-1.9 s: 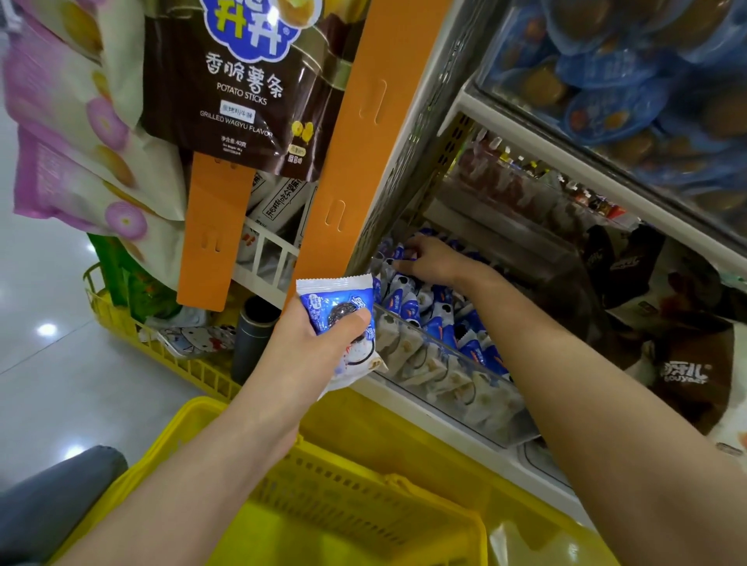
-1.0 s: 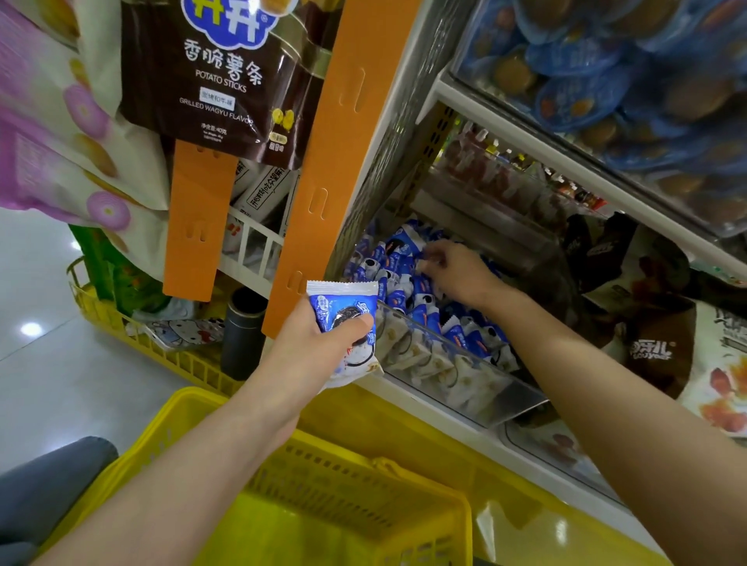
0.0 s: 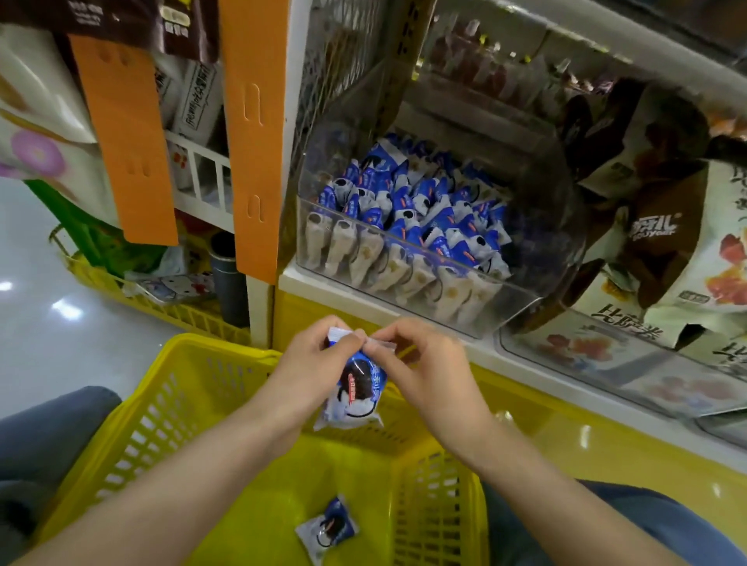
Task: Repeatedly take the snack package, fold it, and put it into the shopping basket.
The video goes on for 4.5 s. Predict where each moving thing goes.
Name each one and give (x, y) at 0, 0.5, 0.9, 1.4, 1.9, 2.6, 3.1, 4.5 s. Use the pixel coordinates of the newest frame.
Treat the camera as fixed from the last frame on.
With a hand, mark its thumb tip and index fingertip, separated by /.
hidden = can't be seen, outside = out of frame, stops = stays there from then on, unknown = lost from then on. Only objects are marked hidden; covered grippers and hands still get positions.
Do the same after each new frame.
blue and white Oreo packet: (356, 379) (378, 334) (360, 358) (364, 391) (385, 338) (376, 361) (374, 365) (358, 318)
left hand: (364, 330)/(356, 353) (372, 343)/(364, 321) (359, 334)/(366, 335) (371, 337)/(378, 346) (348, 322)/(369, 356) (368, 347)/(366, 311) (381, 350)/(389, 317) (359, 310)/(371, 298)
right hand: (363, 343)/(364, 351) (413, 326)/(410, 321) (364, 370)/(381, 318) (374, 346)/(374, 352) (404, 332)/(405, 331) (393, 340)/(382, 354) (380, 346)/(369, 333) (356, 338)/(364, 310)

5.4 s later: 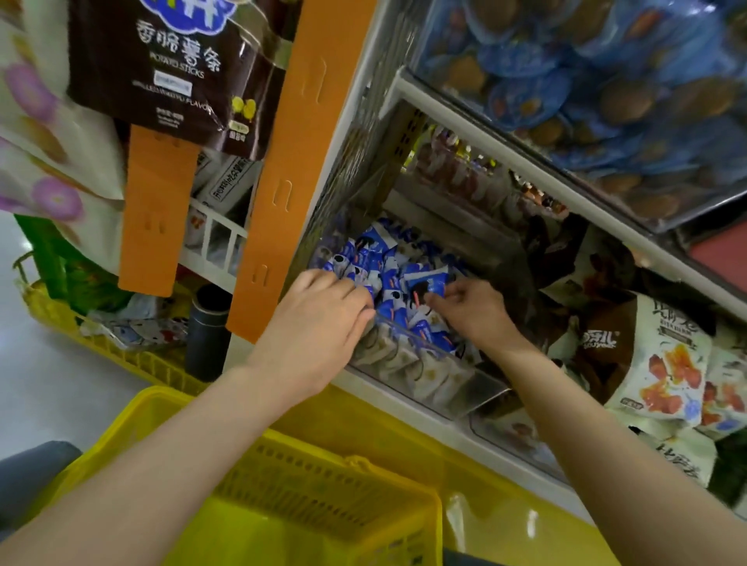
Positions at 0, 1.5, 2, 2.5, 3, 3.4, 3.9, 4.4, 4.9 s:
blue and white Oreo packet: hidden hidden hidden (446, 266) (365, 400) (348, 435) (353, 433) (346, 409) (346, 463)
left hand: (375, 304)/(372, 310) (367, 306)/(365, 310) (367, 307)/(366, 310) (380, 308)/(393, 296) (365, 363)/(359, 372) (351, 385)/(353, 401) (375, 402)/(364, 397) (336, 377)/(346, 378) (349, 413)/(357, 431)
right hand: (423, 293)/(434, 307) (415, 340)/(435, 348) (429, 276)/(432, 283) (468, 237)/(464, 234) (392, 371)/(388, 373) (354, 394)/(361, 401) (372, 393)/(372, 402) (344, 444)/(359, 393) (357, 428)/(359, 426)

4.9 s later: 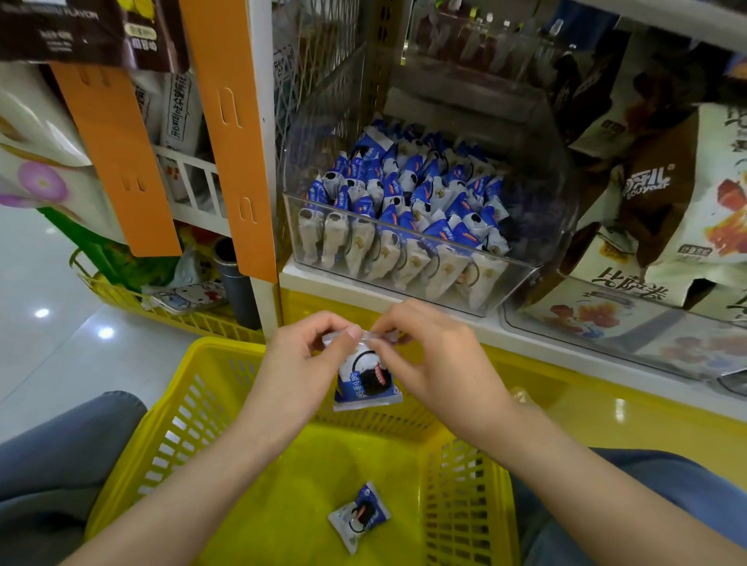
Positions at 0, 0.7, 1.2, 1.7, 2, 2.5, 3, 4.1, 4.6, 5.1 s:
blue and white Oreo packet: (364, 371) (343, 311) (367, 335) (364, 348) (363, 344) (361, 329) (366, 290) (326, 244) (286, 213) (313, 220)
blue and white Oreo packet: hidden hidden hidden hidden hidden hidden hidden (447, 153) (341, 238) (365, 256)
left hand: (360, 326)/(368, 340) (334, 303)/(339, 289) (364, 329)/(354, 295) (356, 330)/(362, 284) (341, 320)/(363, 297) (388, 324)/(390, 305) (371, 281)/(385, 271) (329, 225)/(327, 206) (339, 244)/(330, 201) (361, 258)/(360, 216)
right hand: (368, 338)/(371, 336) (359, 350)/(358, 330) (377, 324)/(367, 314) (354, 343)/(361, 325) (351, 347)/(359, 322) (360, 346)/(372, 292) (402, 284)/(396, 261) (453, 121)/(461, 124) (419, 168)/(417, 170) (433, 219)/(433, 223)

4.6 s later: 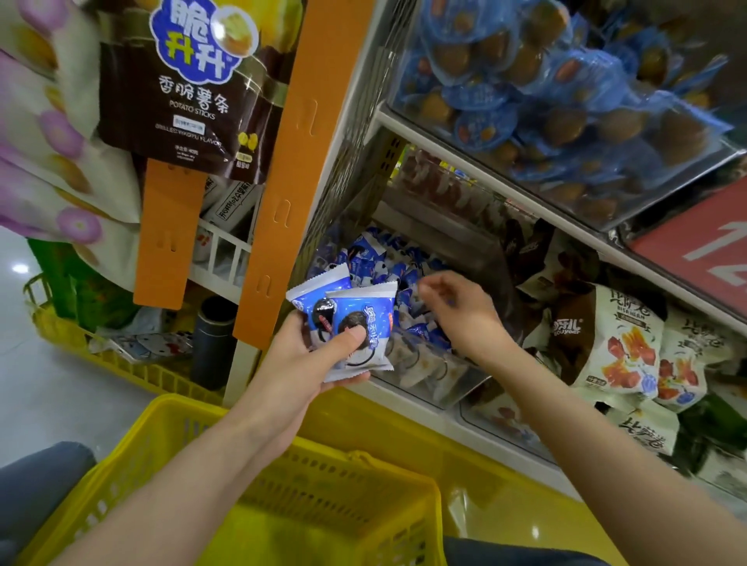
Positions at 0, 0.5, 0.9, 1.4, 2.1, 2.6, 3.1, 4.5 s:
blue and white Oreo packet: (320, 303) (342, 314) (362, 335) (450, 283) (429, 306) (412, 308) hidden hidden
blue and white Oreo packet: (360, 330) (378, 349) (391, 376) (353, 344) (353, 349) (349, 348) (355, 352) (362, 420)
left hand: (363, 337)/(351, 298) (380, 351)/(374, 315) (394, 364)/(397, 337) (354, 331)/(357, 317) (354, 332)/(358, 316) (351, 331)/(353, 316) (356, 336)/(360, 325) (372, 398)/(363, 399)
right hand: (414, 283)/(412, 282) (415, 320)/(414, 323) (387, 310)/(385, 328) (466, 252)/(466, 264) (427, 303)/(440, 302) (405, 302)/(426, 312) (402, 301)/(412, 299) (381, 385)/(378, 391)

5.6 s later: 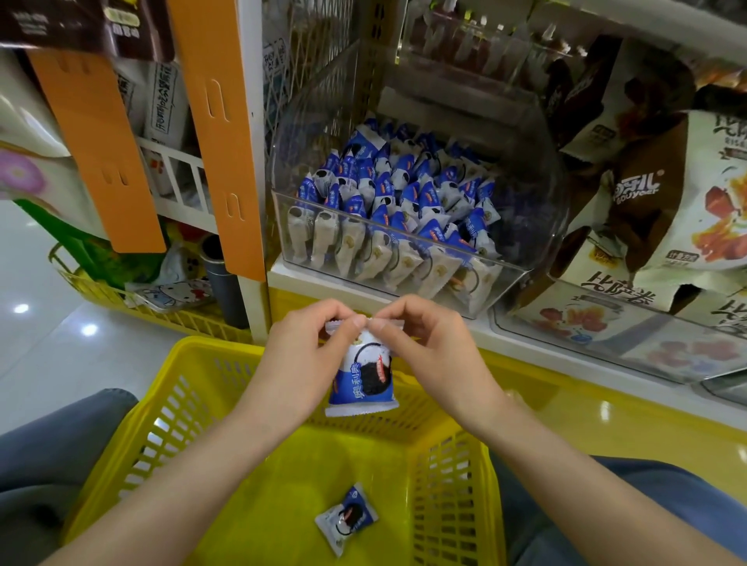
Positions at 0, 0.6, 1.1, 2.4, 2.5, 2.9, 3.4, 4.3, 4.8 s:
blue and white Oreo packet: (363, 369) (384, 309) (353, 320) (358, 344) (356, 342) (358, 325) (369, 319) (346, 218) (327, 230)
left hand: (364, 315)/(367, 334) (331, 292)/(358, 326) (345, 305)/(361, 301) (339, 319)/(348, 311) (333, 315)/(346, 312) (350, 295)/(374, 315) (378, 311)/(388, 302) (348, 211)/(349, 200) (335, 220)/(332, 212)
right hand: (368, 321)/(367, 326) (406, 288)/(404, 288) (367, 316)/(373, 302) (344, 339)/(361, 318) (345, 330)/(359, 313) (353, 324)/(388, 279) (390, 285)/(384, 297) (461, 222)/(475, 223) (471, 144)/(469, 114)

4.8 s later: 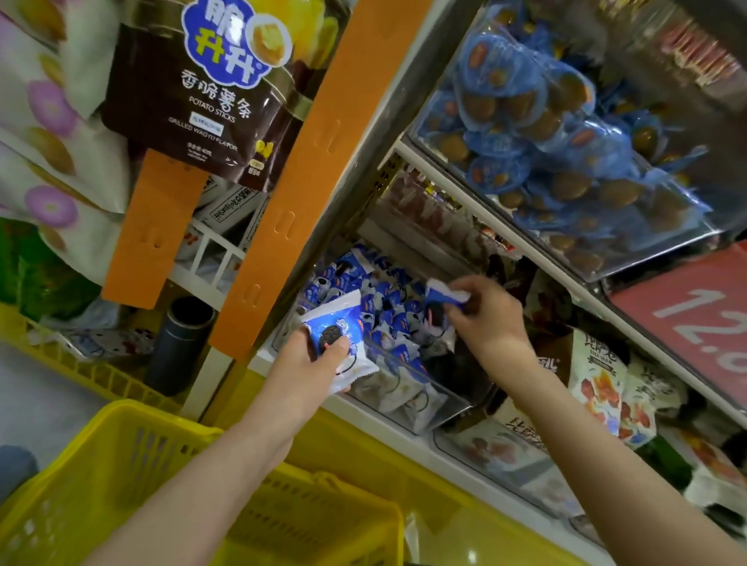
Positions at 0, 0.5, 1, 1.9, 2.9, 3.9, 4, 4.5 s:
blue and white Oreo packet: (338, 340) (391, 338) (401, 347) (417, 339) hidden hidden hidden hidden
blue and white Oreo packet: (441, 313) (374, 385) (367, 363) (340, 350) (355, 417) (337, 459) (349, 435) (346, 424)
left hand: (348, 335)/(345, 326) (407, 392)/(400, 359) (392, 357)/(392, 335) (355, 334)/(357, 320) (365, 417)/(373, 388) (348, 414)/(358, 429) (363, 420)/(361, 419) (353, 414)/(350, 401)
right hand: (447, 302)/(450, 283) (398, 337)/(398, 315) (393, 326)/(382, 331) (412, 329)/(425, 337) (380, 390)/(379, 371) (353, 426)/(354, 428) (368, 411)/(369, 415) (336, 457)/(356, 405)

